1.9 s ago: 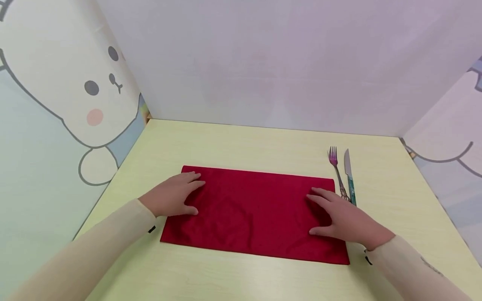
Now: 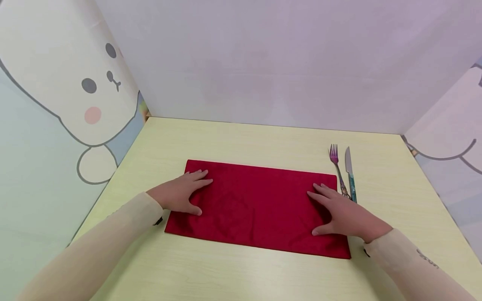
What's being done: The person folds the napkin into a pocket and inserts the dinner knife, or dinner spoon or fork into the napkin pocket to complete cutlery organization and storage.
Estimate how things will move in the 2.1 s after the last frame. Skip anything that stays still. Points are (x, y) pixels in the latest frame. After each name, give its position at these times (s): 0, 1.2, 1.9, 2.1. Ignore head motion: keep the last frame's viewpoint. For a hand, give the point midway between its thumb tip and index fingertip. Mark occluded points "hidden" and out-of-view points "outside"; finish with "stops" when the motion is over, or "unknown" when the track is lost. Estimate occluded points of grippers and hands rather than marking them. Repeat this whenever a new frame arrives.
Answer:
left hand: (205, 199) (254, 185) (253, 190) (252, 189)
right hand: (313, 215) (269, 190) (263, 192) (265, 192)

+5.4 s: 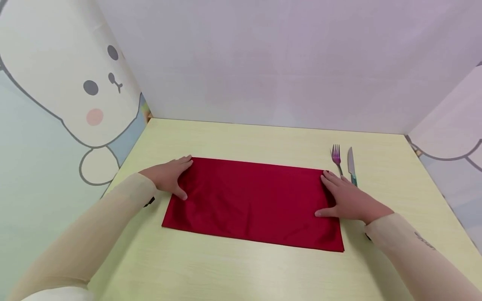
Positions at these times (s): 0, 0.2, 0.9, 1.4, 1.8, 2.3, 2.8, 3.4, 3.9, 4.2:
left hand: (189, 180) (186, 180) (187, 176) (237, 170) (287, 178) (314, 171) (314, 169) (313, 168) (319, 170) unknown

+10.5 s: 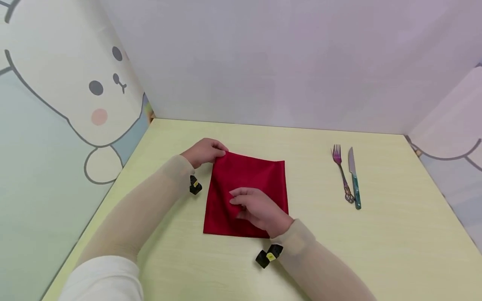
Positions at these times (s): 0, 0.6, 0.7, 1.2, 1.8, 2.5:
left hand: (225, 153) (215, 160) (215, 161) unknown
right hand: (228, 200) (221, 205) (218, 207) (216, 210) (210, 223) unknown

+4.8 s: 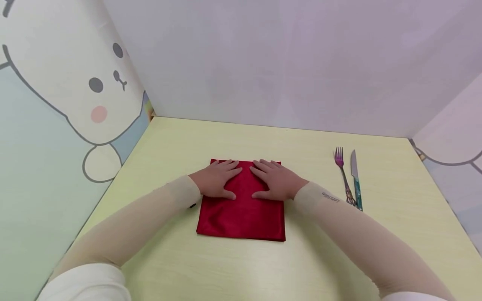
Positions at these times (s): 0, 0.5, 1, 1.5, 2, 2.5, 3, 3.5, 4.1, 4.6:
red cloth napkin: (243, 198) (243, 198) (242, 198) (243, 199) (242, 199) (242, 199) (244, 196) (249, 195) (254, 189) hidden
right hand: (251, 184) (256, 185) (267, 202) (277, 236) (281, 265) (281, 266) (280, 260) (292, 231) (295, 196) unknown

